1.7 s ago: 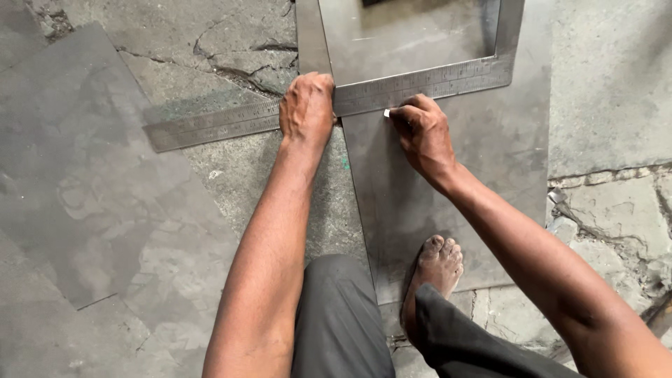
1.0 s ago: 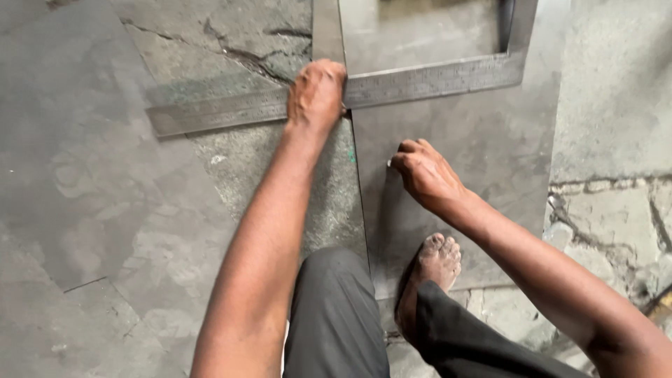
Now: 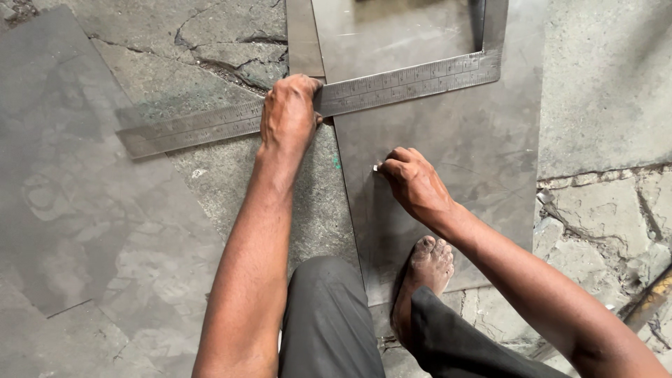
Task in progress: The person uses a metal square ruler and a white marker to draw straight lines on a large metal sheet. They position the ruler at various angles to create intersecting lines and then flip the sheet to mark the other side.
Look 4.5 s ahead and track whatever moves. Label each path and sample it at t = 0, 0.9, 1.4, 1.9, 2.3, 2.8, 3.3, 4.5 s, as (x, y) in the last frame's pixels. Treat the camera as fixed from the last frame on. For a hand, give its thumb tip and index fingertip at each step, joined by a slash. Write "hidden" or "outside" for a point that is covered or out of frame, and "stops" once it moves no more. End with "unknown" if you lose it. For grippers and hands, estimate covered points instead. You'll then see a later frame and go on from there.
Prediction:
small white-tipped marker: (377, 168) (380, 170) (377, 161) (365, 158) (355, 131) (362, 120) (341, 120) (338, 114)
left hand: (308, 89)/(313, 81) (312, 97)/(315, 95) (310, 98)/(313, 102) (306, 96)/(312, 110) (307, 96)/(312, 111) (307, 92)/(312, 108) (307, 94)/(311, 106) (307, 85)/(311, 97)
right hand: (385, 171)/(382, 170) (388, 174)/(386, 171) (383, 164)/(382, 159) (374, 162)/(371, 156) (365, 135)/(360, 129) (372, 127)/(366, 117) (350, 126)/(344, 118) (351, 128)/(349, 126)

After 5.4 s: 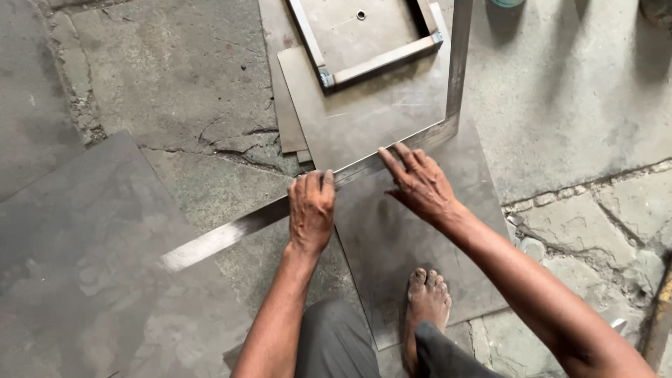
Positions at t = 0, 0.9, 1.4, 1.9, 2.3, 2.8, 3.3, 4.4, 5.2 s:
metal L-shaped square ruler: (352, 172) (483, 131) (504, 118) (477, 109) (462, 118) (492, 142) (480, 146) (248, 222) (332, 250)
large rectangular metal sheet: (397, 178) (405, 184) (375, 190) (285, 183) (275, 208) (285, 197) (277, 199) (308, 266) (308, 266)
left hand: (325, 184)/(327, 168) (366, 185)/(314, 175) (291, 189)/(299, 208) (219, 243)/(238, 248) (253, 281)/(253, 300) (269, 268)/(260, 289) (255, 268)/(249, 284) (277, 260)/(254, 254) (311, 234)/(311, 250)
right hand: (387, 195)/(381, 148) (494, 225)/(519, 222) (508, 233)/(534, 233) (509, 234)/(538, 231) (502, 232)/(528, 225) (522, 249)/(549, 244) (519, 254)/(543, 246) (400, 334)/(394, 291) (469, 279)/(461, 252)

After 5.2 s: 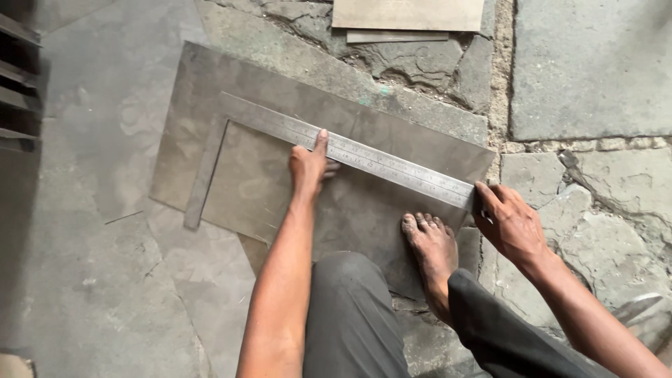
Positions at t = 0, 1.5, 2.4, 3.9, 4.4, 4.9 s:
left hand: (324, 129)/(322, 149) (321, 120)/(272, 122) (324, 123)/(275, 125) (345, 141)/(288, 132) (364, 161)/(297, 134) (363, 160)/(298, 136)
right hand: (478, 213)/(478, 183) (482, 209)/(494, 180) (486, 207)/(498, 181) (490, 211)/(501, 185) (490, 215)/(500, 185) (366, 118)/(356, 109)

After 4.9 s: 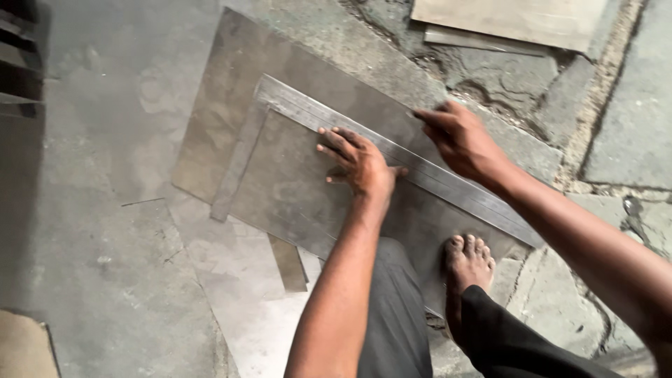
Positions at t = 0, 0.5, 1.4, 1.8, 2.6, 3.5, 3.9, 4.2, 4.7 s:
metal L-shaped square ruler: (386, 152) (382, 151) (393, 152) (385, 149) (405, 156) (396, 155) (391, 159) (368, 150) (391, 152)
small white-tipped marker: (418, 113) (324, 101) (439, 109) hidden hidden hidden (444, 135) (314, 99) (554, 214)
left hand: (405, 166)/(334, 127) (407, 170)/(337, 118) (414, 169)/(339, 128) (416, 167)/(343, 127) (318, 127)/(303, 84) (309, 129)/(292, 83) (307, 133)/(290, 87) (296, 129)/(279, 84) (308, 127)/(289, 81)
right hand: (428, 129)/(418, 114) (337, 107)/(325, 103) (452, 121)/(449, 116) (514, 228)/(536, 200) (536, 243)/(549, 219) (540, 248)/(545, 223) (450, 145)/(440, 135) (330, 103)/(314, 97) (576, 223)/(538, 207)

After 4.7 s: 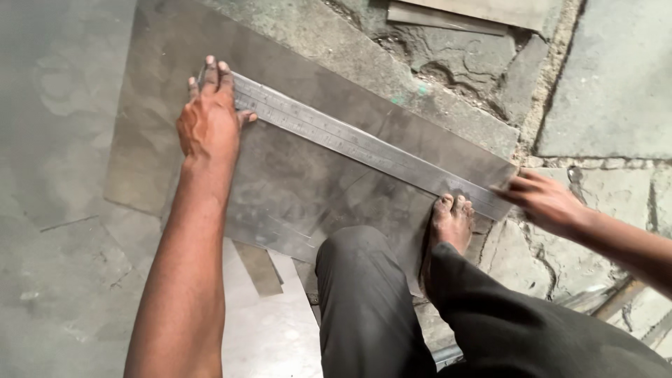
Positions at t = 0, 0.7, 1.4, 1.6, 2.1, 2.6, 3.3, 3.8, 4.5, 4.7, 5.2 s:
metal L-shaped square ruler: (346, 140) (326, 141) (353, 138) (356, 139) (376, 141) (379, 129) (409, 140) (385, 190) (374, 199) (374, 202) (371, 196)
large rectangular metal sheet: (304, 158) (304, 158) (304, 158) (304, 158) (329, 160) (337, 152) (367, 101) (350, 109) stops
small white-tipped marker: (498, 190) (254, 90) hidden hidden hidden hidden hidden hidden hidden hidden hidden
left hand: (251, 116)/(222, 62) (245, 122)/(218, 68) (243, 107)/(216, 48) (267, 126)/(225, 68) (351, 276)/(344, 231) (352, 267)/(350, 230) (381, 155)/(375, 95) (329, 184)/(293, 156) (284, 163)/(219, 186) (286, 170)/(224, 191) (285, 171)/(236, 173)
right hand: (516, 197)/(484, 185) (279, 100)/(263, 94) (520, 221)/(514, 211) (500, 244)/(513, 210) (504, 233)/(516, 201) (511, 214)/(516, 187) (527, 237)/(521, 196) (511, 227)/(506, 196) (503, 238)/(503, 208) (500, 235)/(504, 207) (498, 233)/(501, 206)

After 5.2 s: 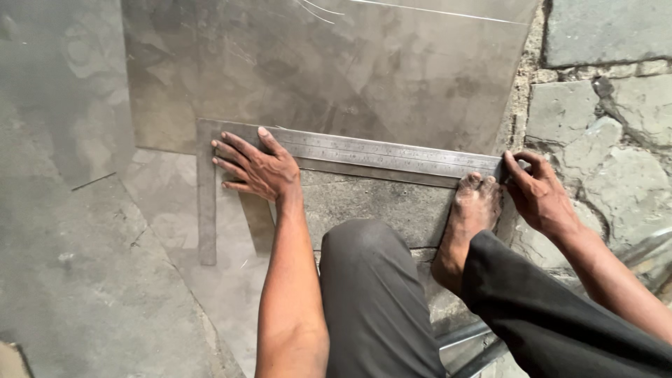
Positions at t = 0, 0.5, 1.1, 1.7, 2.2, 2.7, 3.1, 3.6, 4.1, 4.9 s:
metal L-shaped square ruler: (349, 150) (349, 152) (351, 151) (350, 153) (352, 153) (344, 156) (336, 156) (337, 162) (336, 164) (340, 157)
small white-tipped marker: hidden hidden hidden hidden hidden hidden (338, 104) (360, 118) (379, 131) (619, 175)
left hand: (263, 130)/(223, 135) (265, 132)/(229, 137) (266, 132)/(228, 137) (266, 134)/(229, 139) (268, 136)/(236, 135) (270, 140)/(240, 135) (271, 141)/(243, 138) (268, 149)/(242, 143) stops
right hand: (508, 188)/(505, 154) (511, 191)/(510, 158) (509, 190)/(515, 158) (511, 192)/(515, 162) (514, 192)/(518, 159) (553, 131)/(544, 122) (351, 104)/(347, 105) (342, 141)/(332, 144) (393, 134)/(380, 131) (602, 187)/(580, 181)

